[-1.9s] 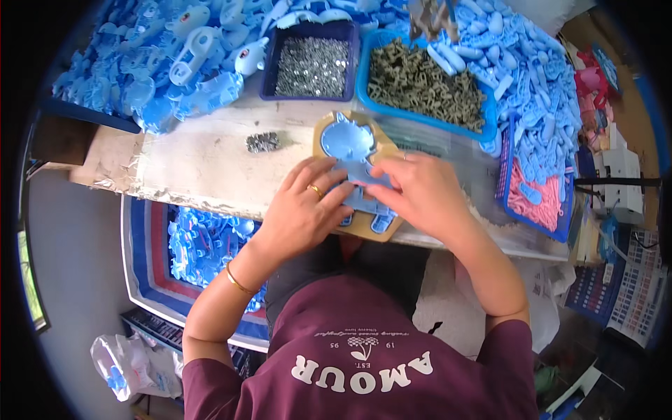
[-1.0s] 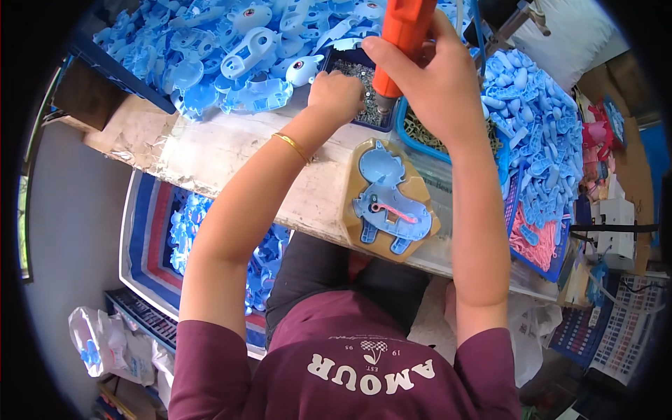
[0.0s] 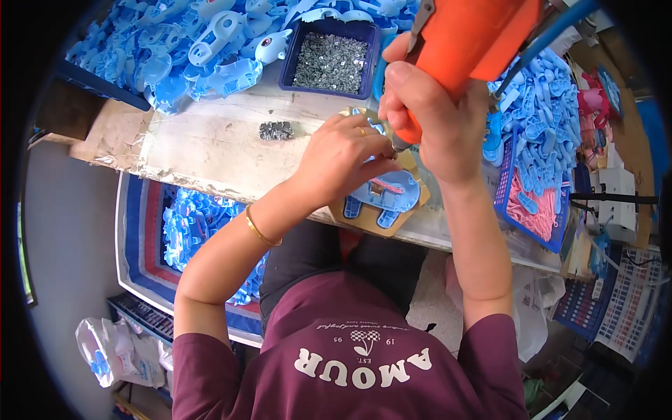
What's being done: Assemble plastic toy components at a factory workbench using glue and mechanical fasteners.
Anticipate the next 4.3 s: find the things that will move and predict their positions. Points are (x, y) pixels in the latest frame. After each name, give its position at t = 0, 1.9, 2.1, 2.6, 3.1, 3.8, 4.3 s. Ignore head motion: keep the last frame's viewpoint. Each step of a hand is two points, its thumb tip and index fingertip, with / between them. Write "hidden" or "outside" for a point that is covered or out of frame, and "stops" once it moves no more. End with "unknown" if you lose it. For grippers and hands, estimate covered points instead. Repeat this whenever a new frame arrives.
orange electric screwdriver: (457, 58) (249, 27) stops
black and silver pneumatic screwdriver: hidden (462, 11) (466, 60) (449, 83) (507, 35) outside outside
pink plastic lever: (384, 186) (384, 186) (384, 186) (384, 186) (370, 198) hidden hidden
small blue toy leg: (387, 218) (387, 218) (387, 218) (387, 218) (373, 238) hidden hidden
small blue toy leg: hidden hidden hidden hidden hidden (475, 95) (409, 173)
left hand: (392, 169)/(383, 157) (366, 211)/(375, 186) (366, 211)/(373, 184) (367, 211)/(372, 182) (330, 218)/(337, 208) (331, 227)/(349, 185) (404, 206)/(426, 188)

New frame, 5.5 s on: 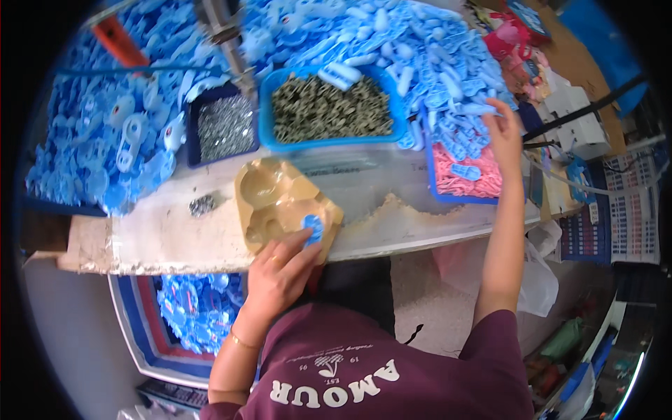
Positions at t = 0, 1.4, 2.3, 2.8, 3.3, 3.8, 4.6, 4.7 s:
blue animal-shaped toy shell: (147, 178) (147, 175) (283, 212) (293, 210) (291, 209) (295, 208) (289, 210) (289, 210)
small blue toy leg: (312, 229) (281, 248) stops
small blue toy leg: (479, 109) (313, 244) stops
left hand: (306, 262)/(316, 246) (145, 192)/(144, 184) (288, 253)/(288, 235) (319, 255)/(300, 203) (322, 250)/(297, 193) (323, 251)/(290, 188) (310, 247)/(281, 195) (307, 242)/(281, 193)
right hand: (484, 113)/(486, 102) (298, 245)/(293, 237) (326, 239)/(315, 196) (328, 236)/(317, 197) (327, 233)/(317, 196) (328, 230)/(317, 192) (326, 237)/(320, 198) (326, 237)/(319, 199)

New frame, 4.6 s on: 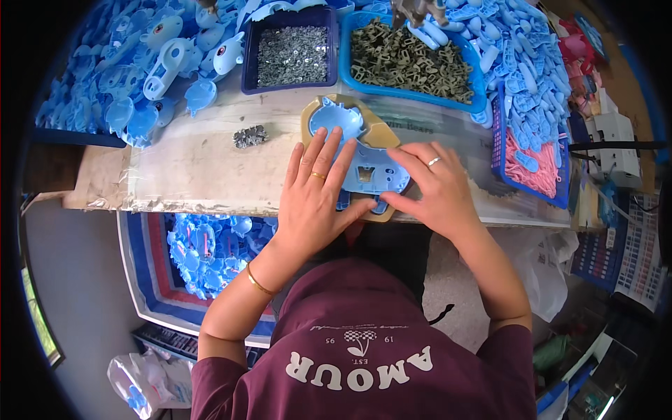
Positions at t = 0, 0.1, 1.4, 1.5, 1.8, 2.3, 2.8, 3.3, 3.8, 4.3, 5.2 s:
pink plastic lever: hidden hidden hidden hidden hidden hidden hidden hidden hidden (524, 133) (372, 171)
small olive plastic clip: hidden hidden hidden hidden hidden (419, 53) (423, 139) (424, 154) (406, 160) (405, 161) (359, 165)
left hand: (368, 202)/(351, 139) (367, 196)/(351, 136) (361, 191)/(353, 142) (361, 192)/(353, 142) (362, 194)/(353, 142) (360, 192)/(349, 143) (377, 166)/(384, 130) (371, 162)/(373, 151) (358, 165)/(363, 158) (354, 157)/(363, 156) (359, 157)/(363, 166)
right hand: (390, 194)/(394, 151) (389, 193)/(392, 152) (394, 188)/(394, 153) (396, 185)/(394, 153) (395, 62)/(397, 49) (415, 47)/(406, 44) (395, 166)/(386, 150) (506, 144)/(507, 139) (507, 142)/(509, 141) (529, 131)/(525, 131) (378, 176)/(381, 159)

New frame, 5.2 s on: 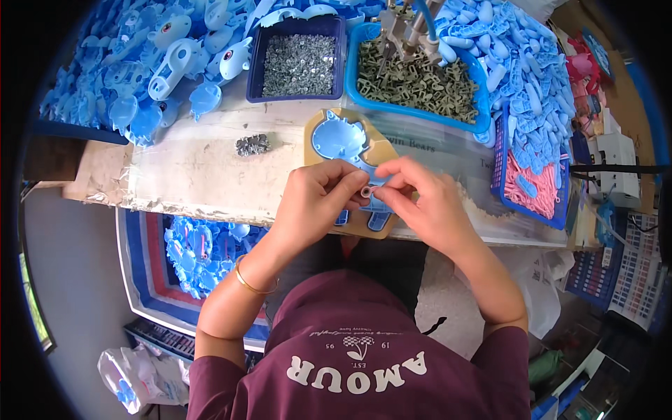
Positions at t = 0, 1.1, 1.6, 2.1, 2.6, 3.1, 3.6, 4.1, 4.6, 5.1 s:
orange electric screwdriver: (189, 3) (189, 3) (189, 3) (189, 3) (296, 17) (385, 8) outside (282, 22) (460, 87) (464, 92)
pink plastic lever: (374, 189) hidden (361, 186) (361, 185) (373, 187) stops
small olive plastic clip: (361, 189) hidden hidden hidden (338, 181) stops
left hand: (361, 175)/(364, 182) (331, 190)/(335, 177) (335, 212)/(343, 188) (335, 208)/(341, 185) (275, 103)/(272, 99) (310, 74)/(301, 75) (306, 128)/(316, 103) (336, 176)/(340, 169) (370, 215)/(376, 190) (370, 211)/(374, 189)
right hand: (379, 194)/(383, 177) (365, 189)/(359, 181) (384, 194)/(389, 191) (383, 193)/(389, 186) (218, 19)/outside (305, 52)/outside (294, 73)/(315, 25) (297, 118)/(302, 49) (393, 139)/(392, 103) (394, 138)/(398, 106)

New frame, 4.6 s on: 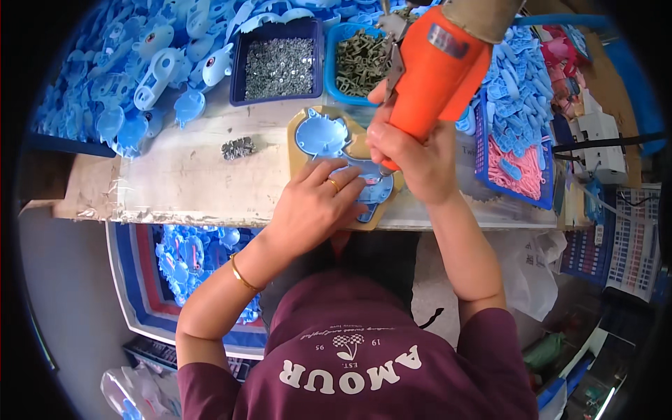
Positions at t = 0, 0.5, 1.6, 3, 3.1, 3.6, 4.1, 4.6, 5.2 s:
orange electric screwdriver: (436, 76) (440, 80) (462, 79) (195, 51) stops
black and silver pneumatic screwdriver: (397, 19) (397, 19) (397, 19) outside outside (414, 52) (471, 29) outside outside
blue animal-shaped toy shell: (344, 166) (344, 166) (344, 166) (344, 166) (344, 166) (344, 166) (344, 166) (206, 262) hidden
pink plastic lever: (370, 180) (370, 180) (370, 180) (370, 180) (370, 180) (370, 180) (370, 180) (218, 272) hidden
small blue toy leg: (365, 214) (365, 214) (365, 214) (365, 214) (365, 214) (365, 214) (365, 214) (223, 303) hidden
small blue toy leg: hidden hidden hidden hidden hidden hidden hidden (474, 66) (447, 115)
left hand: (357, 208)/(361, 183) (357, 204)/(359, 182) (381, 197)/(377, 172) (340, 228)/(354, 213) (340, 228)/(353, 213) (341, 215)/(350, 189) (337, 210)/(348, 186) (193, 296)/(193, 278) (356, 221)/(378, 187)

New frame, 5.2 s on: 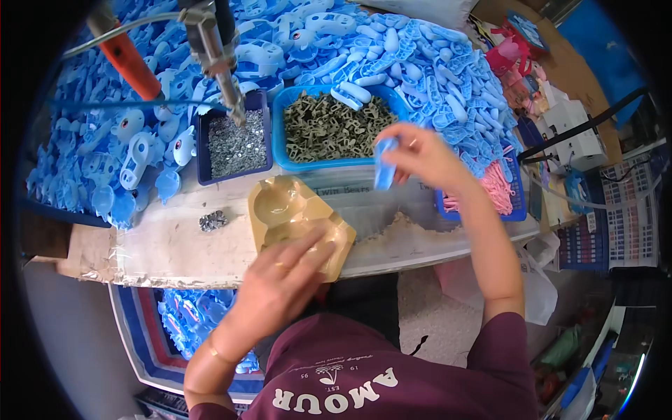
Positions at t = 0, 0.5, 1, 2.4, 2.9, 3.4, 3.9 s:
blue animal-shaped toy shell: hidden hidden (168, 180) (141, 209) (294, 205) (300, 228) (303, 229)
small blue toy leg: (385, 164) (341, 235) (290, 249) (293, 261) stops
small blue toy leg: hidden hidden (356, 210) (326, 260) stops
left hand: (315, 276)/(327, 245) (335, 272)/(346, 254) (296, 276)/(302, 264) (133, 199)/(137, 198) (219, 234)/(206, 193) (306, 271)/(288, 217) (322, 258)/(315, 216)
right hand: (385, 154)/(378, 143) (438, 95)/(450, 89) (373, 200)/(360, 190) (309, 252)/(300, 245) (318, 251)/(313, 228) (340, 254)/(329, 219) (339, 258)/(334, 219)

